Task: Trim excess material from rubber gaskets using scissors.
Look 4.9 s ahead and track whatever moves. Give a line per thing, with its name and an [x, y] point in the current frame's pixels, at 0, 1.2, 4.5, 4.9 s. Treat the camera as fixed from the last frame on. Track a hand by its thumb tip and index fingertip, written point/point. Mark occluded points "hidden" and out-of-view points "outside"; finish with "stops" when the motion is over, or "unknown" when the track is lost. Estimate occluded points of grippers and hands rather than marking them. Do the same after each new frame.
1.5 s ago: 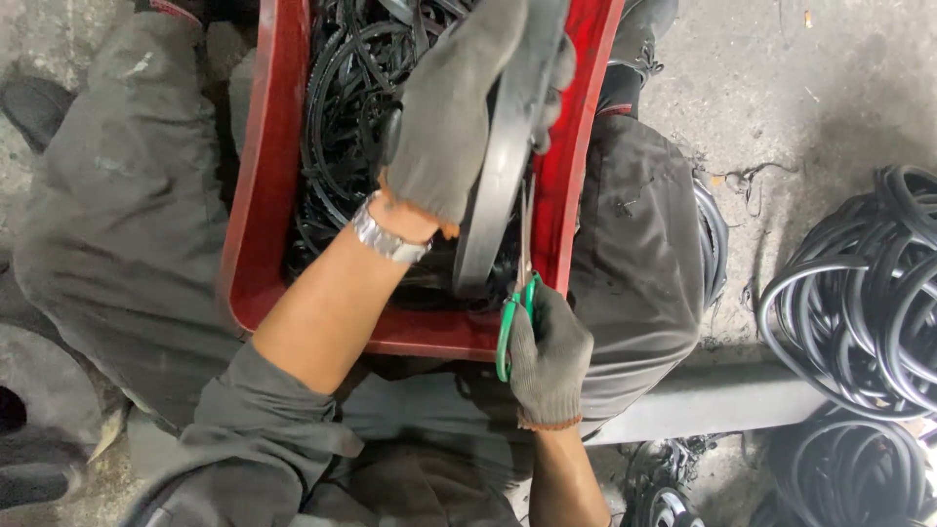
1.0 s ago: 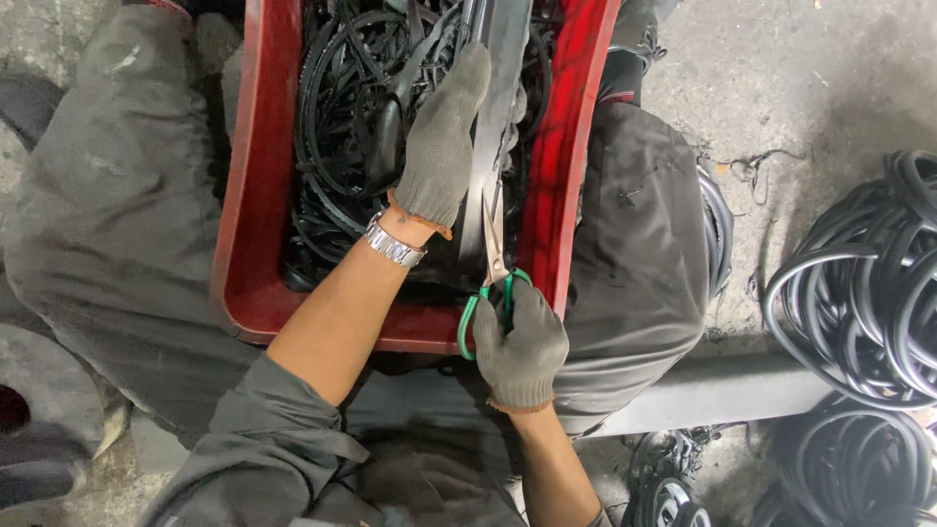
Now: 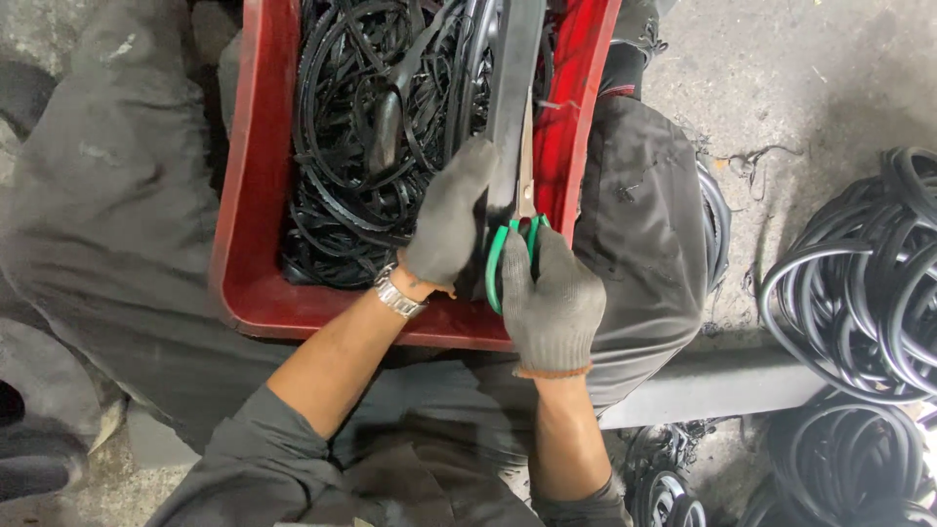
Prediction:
green-handled scissors: [526, 202] [495, 265] [839, 354] [646, 327]
black rubber ring gasket: [508, 110] [499, 94] outside hidden
left hand: [488, 168]/[503, 145] [474, 46]/[526, 51] unknown
right hand: [514, 236]/[527, 233] [478, 293]/[505, 280] [715, 327]/[719, 320] [642, 322]/[626, 336]

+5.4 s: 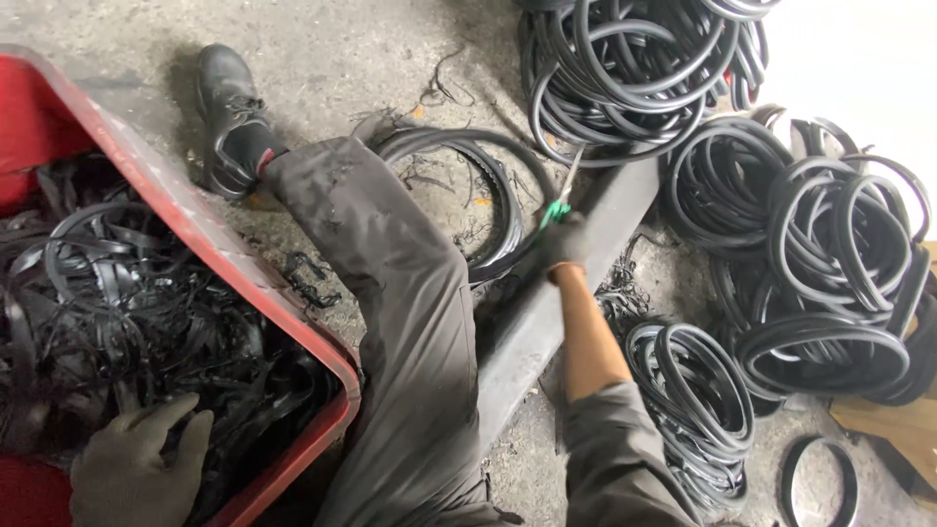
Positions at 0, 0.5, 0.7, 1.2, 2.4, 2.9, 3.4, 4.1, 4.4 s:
green-handled scissors: [561, 202] [740, 83] [663, 84] [297, 226] [232, 207] outside [232, 234] [317, 407] [260, 292]
black rubber ring gasket: [466, 202] [567, 61] [440, 33] [145, 343] [67, 370] [128, 360] [117, 346] [165, 249] [235, 317]
left hand: [206, 418]/[181, 404] [188, 402]/[173, 387] [107, 385]/[137, 349] outside outside outside/[56, 368] outside [10, 317]/[18, 324] [216, 403]/[235, 417]
right hand: [542, 214]/[550, 221] [678, 88]/[682, 86] [608, 107]/[607, 102] [280, 256]/[294, 250] [213, 272]/[229, 232] outside [223, 286]/[226, 244] [266, 423]/[265, 370] [199, 258]/[204, 289]

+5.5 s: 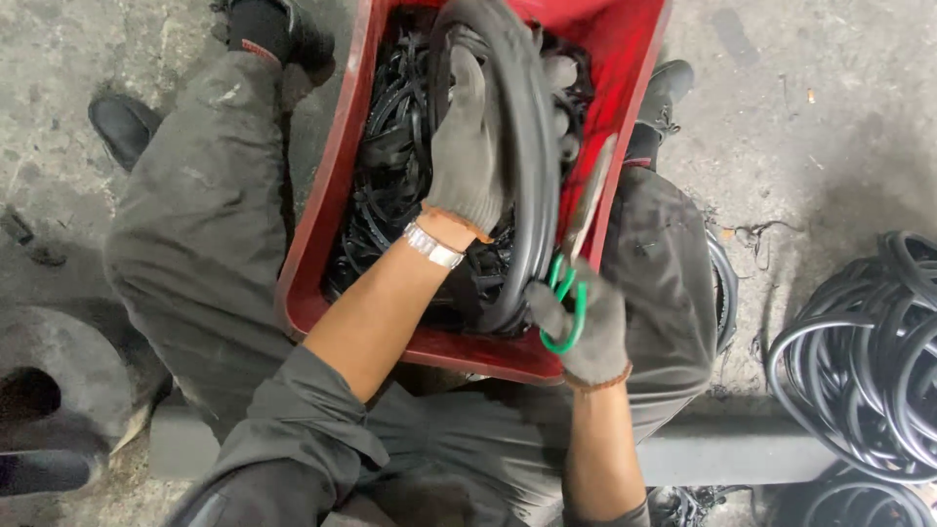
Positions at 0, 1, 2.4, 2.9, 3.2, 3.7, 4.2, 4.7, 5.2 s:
green-handled scissors: [571, 252] [598, 319] [576, 308] [546, 335] [538, 323] [565, 316] [549, 351] [547, 326] [546, 320]
black rubber ring gasket: [505, 161] [517, 148] [506, 188] [498, 189] [494, 193] [502, 191] [491, 179] [509, 185] [501, 197]
left hand: [457, 61]/[537, 51] [506, 127]/[587, 111] [495, 183]/[570, 172] [487, 188]/[565, 181] [485, 187]/[557, 176] [490, 192]/[568, 186] [457, 134]/[534, 168] [503, 146]/[561, 196] [499, 160]/[556, 190]
right hand: [532, 299]/[547, 295] [581, 343]/[604, 327] [573, 334]/[582, 318] [529, 361]/[560, 346] [518, 350]/[556, 335] [554, 347]/[563, 329] [537, 378]/[567, 355] [521, 354]/[568, 328] [527, 348]/[566, 337]

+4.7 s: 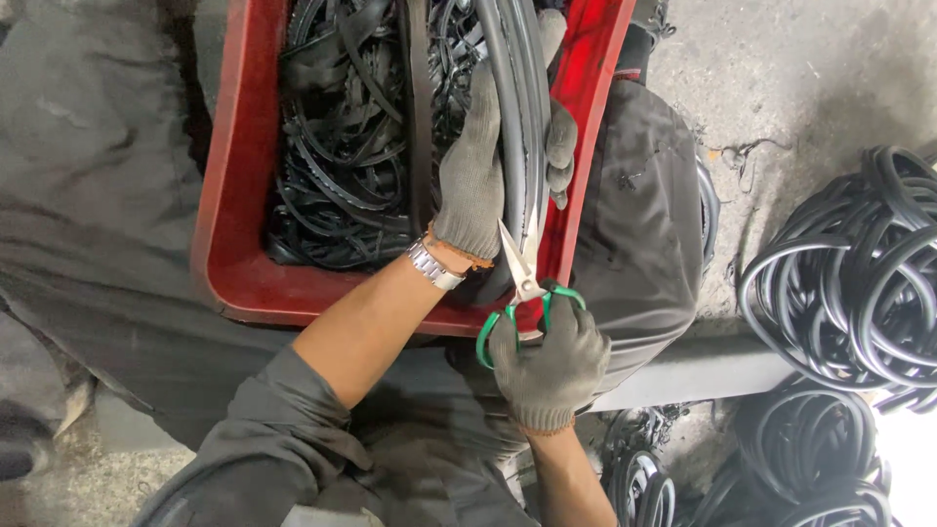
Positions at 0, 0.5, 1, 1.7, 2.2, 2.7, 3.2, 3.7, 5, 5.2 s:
green-handled scissors: [527, 285] [526, 277] [552, 292] [534, 294] [534, 285] [535, 266] [548, 276] [534, 260] [538, 287] [529, 270]
black rubber ring gasket: [486, 124] [475, 138] [484, 144] [480, 147] [480, 147] [483, 145] [485, 143] [483, 145] [498, 123] [492, 128]
left hand: [479, 70]/[552, 138] [473, 88]/[543, 127] [469, 97]/[556, 75] [471, 97]/[552, 108] [477, 101]/[552, 82] [480, 106]/[560, 79] [481, 119]/[555, 83] [483, 110]/[558, 84] [494, 71]/[561, 81] [490, 81]/[560, 100]
right hand: [499, 316]/[550, 287] [505, 308]/[548, 296] [541, 321]/[558, 298] [515, 323]/[550, 315] [511, 315]/[550, 306] [514, 296]/[552, 296] [529, 311]/[569, 286] [507, 294]/[556, 294] [516, 316]/[561, 293] [507, 297]/[544, 295]

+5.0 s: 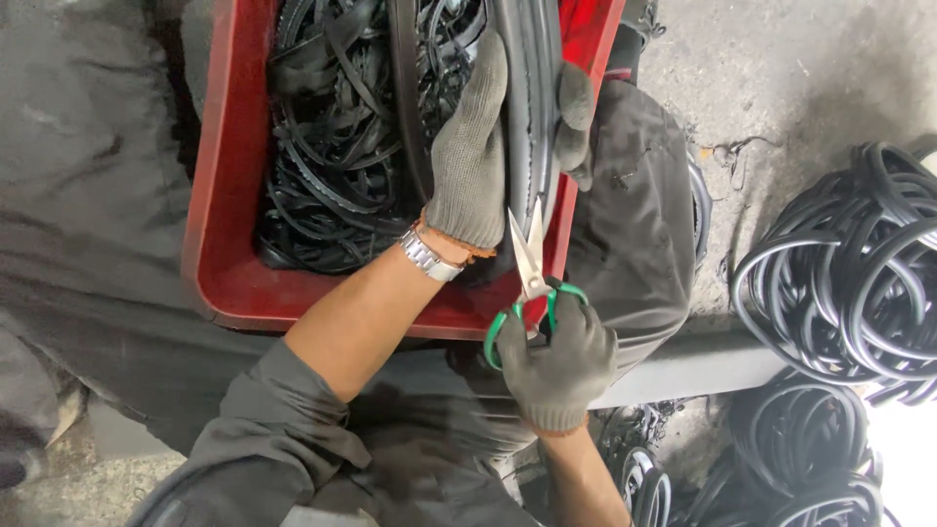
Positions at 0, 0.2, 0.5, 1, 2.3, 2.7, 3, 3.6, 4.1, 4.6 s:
green-handled scissors: [533, 284] [523, 267] [522, 264] [562, 282] [531, 292] [531, 283] [531, 275] [530, 264] [538, 245] [531, 248]
black rubber ring gasket: [490, 117] [484, 123] [484, 130] stops
left hand: [486, 64]/[554, 74] [482, 74]/[553, 93] [480, 78]/[547, 91] [482, 77]/[555, 76] [479, 88]/[557, 67] [484, 89]/[555, 69] [485, 90]/[555, 73] [482, 89]/[556, 89] [483, 93]/[550, 71] [487, 98]/[559, 80]
right hand: [511, 314]/[556, 290] [502, 294]/[539, 292] [497, 289]/[530, 298] [549, 305]/[554, 283] [514, 318]/[543, 317] [511, 308]/[547, 306] [511, 303]/[546, 307] [507, 294]/[546, 295] [520, 280]/[548, 266] [511, 280]/[548, 279]

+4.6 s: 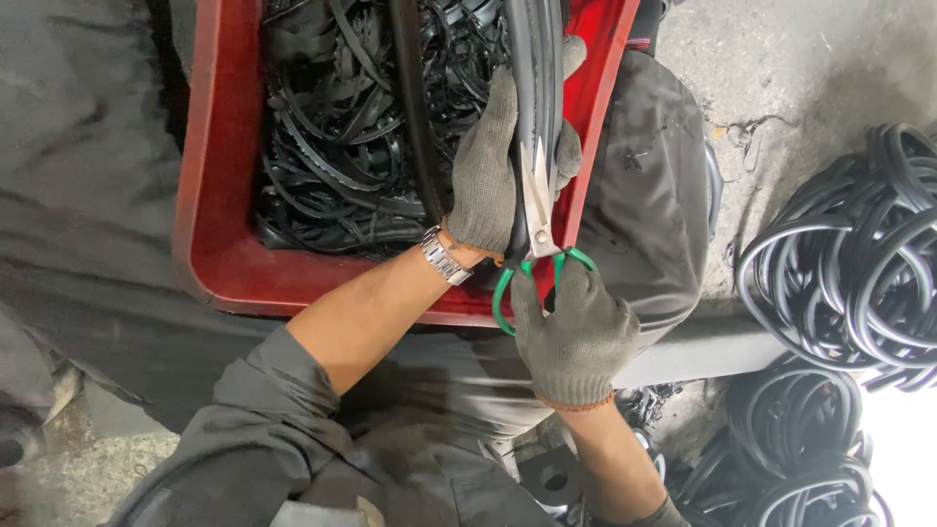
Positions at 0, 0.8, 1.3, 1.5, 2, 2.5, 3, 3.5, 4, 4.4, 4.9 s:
green-handled scissors: [540, 239] [557, 283] [527, 234] [532, 230] [532, 255] [534, 230] [561, 256] [543, 247] [542, 274] [541, 258] [530, 235]
black rubber ring gasket: [493, 117] [530, 94] [501, 92] [500, 95] [494, 100] [497, 100] [503, 106] [501, 106] [516, 89] [514, 91] [501, 99]
left hand: [503, 77]/[577, 60] [529, 72]/outside [500, 37]/[559, 27] [497, 36]/[556, 22] [495, 40]/[569, 52] [503, 52]/[577, 27] [498, 50]/[578, 16] [505, 52]/[583, 35] outside [516, 23]/[568, 27] [502, 20]/[565, 18]
right hand: [519, 271]/[557, 271] [526, 305]/[575, 293] [503, 263]/[549, 265] [508, 259]/[549, 264] [513, 284]/[546, 266] [506, 262]/[546, 273] [546, 282]/[555, 274] [517, 277]/[551, 286] [522, 303]/[557, 281] [514, 285]/[562, 278] [506, 264]/[543, 275]

